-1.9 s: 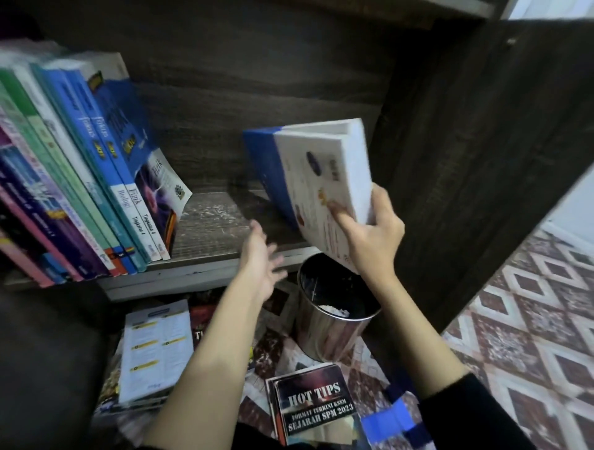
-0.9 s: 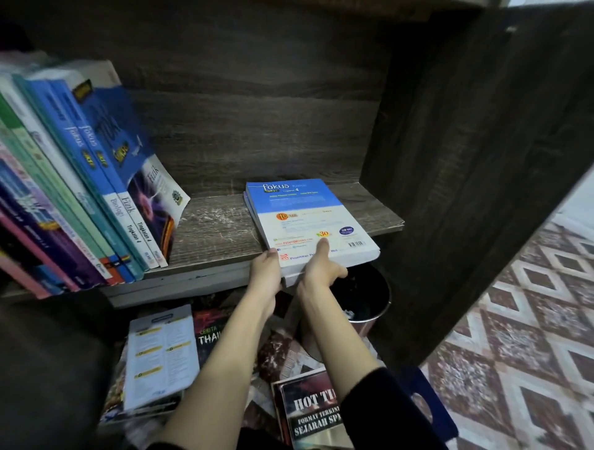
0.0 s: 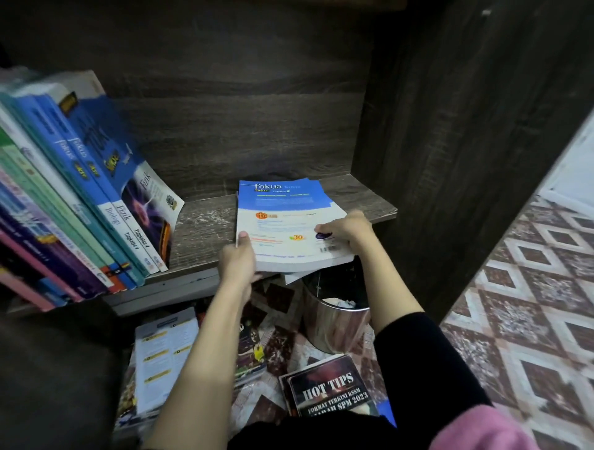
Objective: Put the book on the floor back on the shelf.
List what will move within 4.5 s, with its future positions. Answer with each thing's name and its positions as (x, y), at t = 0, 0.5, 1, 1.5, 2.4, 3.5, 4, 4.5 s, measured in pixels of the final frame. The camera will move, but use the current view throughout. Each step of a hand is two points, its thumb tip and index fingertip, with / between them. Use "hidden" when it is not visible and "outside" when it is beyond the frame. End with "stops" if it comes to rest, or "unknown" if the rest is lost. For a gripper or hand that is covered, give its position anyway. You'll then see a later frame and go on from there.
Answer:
blue and white Fokus Kimia book: (288, 223) (271, 228) (266, 165) (136, 123) (88, 161) (114, 179) (121, 175) (121, 175)
blue and white Fokus Kimia book: (308, 227) (308, 227) (308, 227) (308, 227) (308, 227) (308, 227) (308, 227) (295, 221)
left hand: (243, 229)/(256, 243) (220, 244)/(228, 246) (213, 239)/(214, 232) (165, 34)/outside (107, 144)/(53, 89) (103, 144)/(53, 76) (151, 149)/(125, 93) (272, 243)/(256, 254)
right hand: (312, 228)/(339, 223) (309, 225)/(301, 229) (295, 173)/(287, 154) (166, 181)/(185, 155) (136, 235)/(136, 187) (179, 259)/(167, 216) (233, 216)/(225, 204) (341, 225)/(353, 226)

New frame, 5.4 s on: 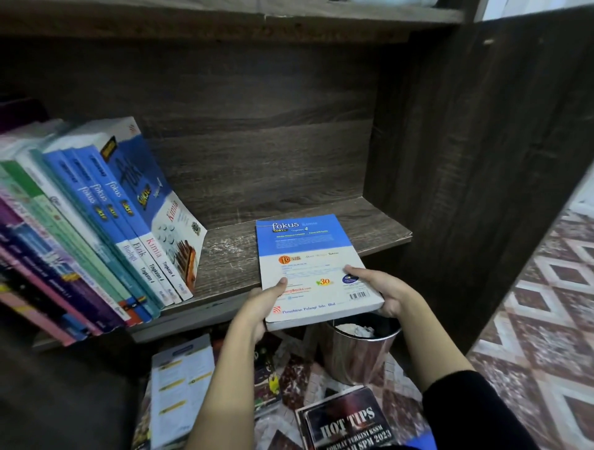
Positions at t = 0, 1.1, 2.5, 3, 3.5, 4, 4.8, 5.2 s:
blue and white Fokus Kimia book: (311, 265) (194, 187) (184, 218) (186, 218) (173, 214) stops
black Hot Tips book: (348, 429) (348, 429) (348, 429) (348, 429) (348, 429) (348, 429) outside outside
left hand: (288, 281)/(285, 290) (202, 130)/(126, 50) (153, 194)/(106, 126) (148, 192)/(104, 128) (174, 211)/(155, 156) (301, 306)/(296, 288) (333, 449)/outside (338, 435)/(327, 448)
right hand: (342, 272)/(337, 281) (204, 240)/(208, 201) (199, 298)/(199, 268) (199, 287)/(204, 273) (224, 273)/(225, 263) (336, 309)/(340, 298) (374, 442)/(393, 437) (365, 424)/(396, 437)

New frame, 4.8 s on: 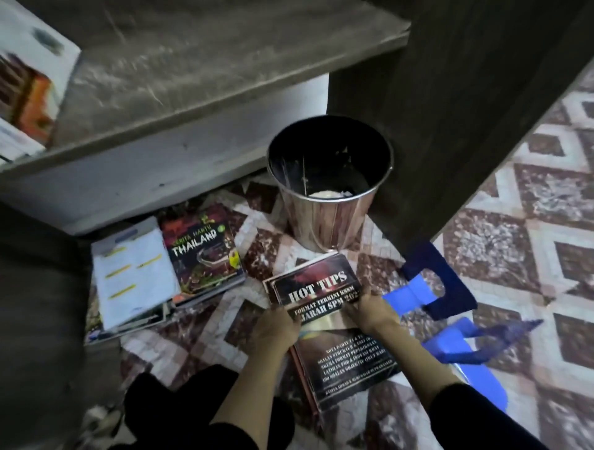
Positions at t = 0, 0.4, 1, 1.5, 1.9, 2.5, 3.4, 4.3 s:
black Hot Tips book: (332, 329) (334, 327) (345, 333) hidden hidden outside hidden hidden
pale green Ekonomi Malaysia book: (323, 323) (326, 322) (336, 319) (347, 184) outside outside outside (261, 56)
left hand: (299, 313)/(282, 317) (305, 299)/(295, 310) (320, 310)/(325, 309) (312, 156)/(308, 158) outside/(152, 2) (123, 85)/(151, 135) outside (202, 83)/(224, 90)
right hand: (343, 302)/(365, 295) (336, 287)/(369, 294) (359, 290)/(378, 287) (428, 132)/(425, 152) unknown

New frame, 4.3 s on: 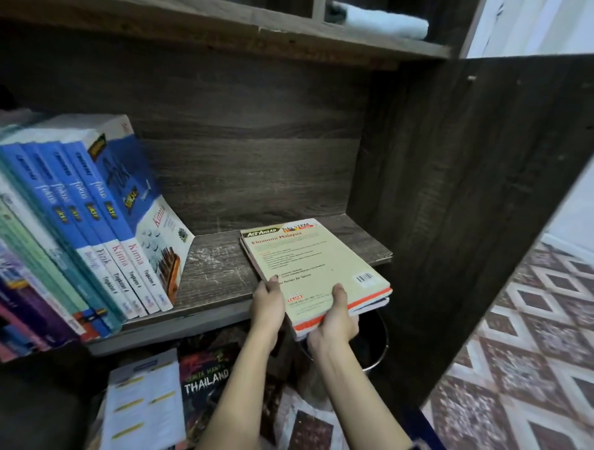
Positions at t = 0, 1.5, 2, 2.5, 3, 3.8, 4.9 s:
black Hot Tips book: (317, 286) (306, 295) stops
pale green Ekonomi Malaysia book: (311, 269) (287, 264) (273, 234) (199, 167) (116, 194) (139, 218) (138, 221)
left hand: (274, 277)/(282, 280) (246, 286)/(253, 277) (224, 270)/(226, 252) (179, 174)/(152, 138) (145, 139)/(82, 33) (127, 187)/(100, 113) (245, 230)/(240, 231)
right hand: (328, 285)/(330, 287) (333, 259)/(325, 263) (321, 240)/(311, 229) (260, 197)/(256, 172) (146, 242)/(155, 213) (170, 311)/(164, 269) (323, 243)/(326, 241)

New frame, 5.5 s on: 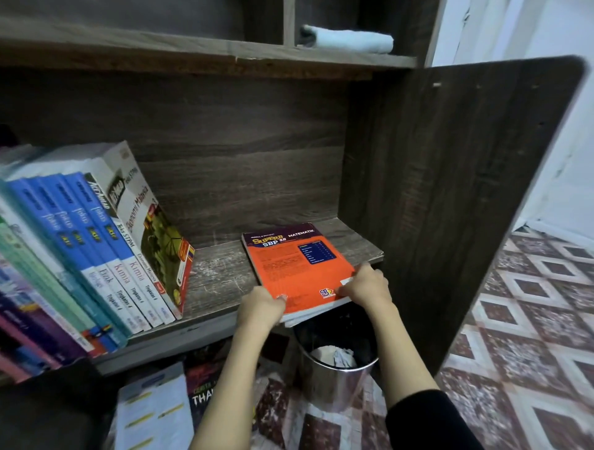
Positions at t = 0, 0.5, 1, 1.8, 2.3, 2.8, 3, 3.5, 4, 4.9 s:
orange Matematik book: (299, 266) (288, 282) (277, 273) (139, 208) (102, 221) (125, 236) (129, 235) (133, 234) (140, 246) (140, 246)
left hand: (283, 294)/(272, 305) (251, 293)/(260, 295) (241, 289)/(246, 276) (201, 164)/(148, 88) (141, 215)/(102, 148) (141, 224)/(95, 150) (139, 218)/(96, 161) (139, 216)/(92, 158) (252, 256)/(240, 255) (276, 287)/(272, 306)
right hand: (336, 291)/(359, 271) (335, 278)/(337, 284) (314, 278)/(307, 259) (198, 258)/(193, 210) (154, 285)/(145, 243) (186, 318)/(169, 282) (185, 309)/(175, 280) (184, 304)/(177, 281) (306, 264)/(305, 261) (340, 279)/(335, 299)

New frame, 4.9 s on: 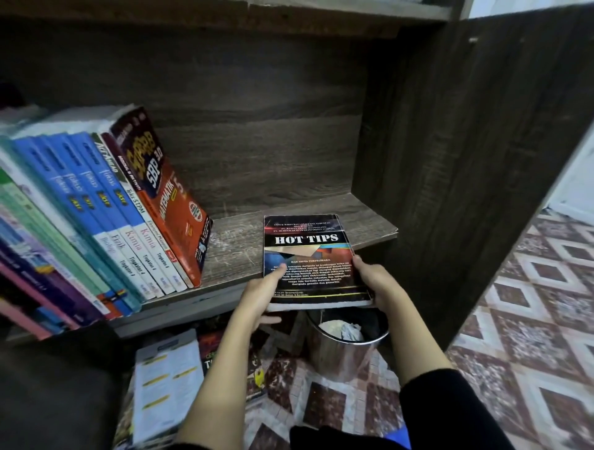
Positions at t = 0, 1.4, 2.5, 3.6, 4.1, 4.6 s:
black Hot Tips book: (311, 260) (164, 177) (173, 205) stops
left hand: (287, 260)/(283, 279) (160, 131)/(83, 34) (163, 189)/(118, 120) (159, 226)/(147, 182) (156, 374)/(159, 367) (149, 397)/(132, 410)
right hand: (352, 254)/(346, 274) (184, 241)/(182, 208) (199, 285)/(203, 261) (211, 281)/(203, 268) (215, 381)/(221, 360) (184, 392)/(204, 376)

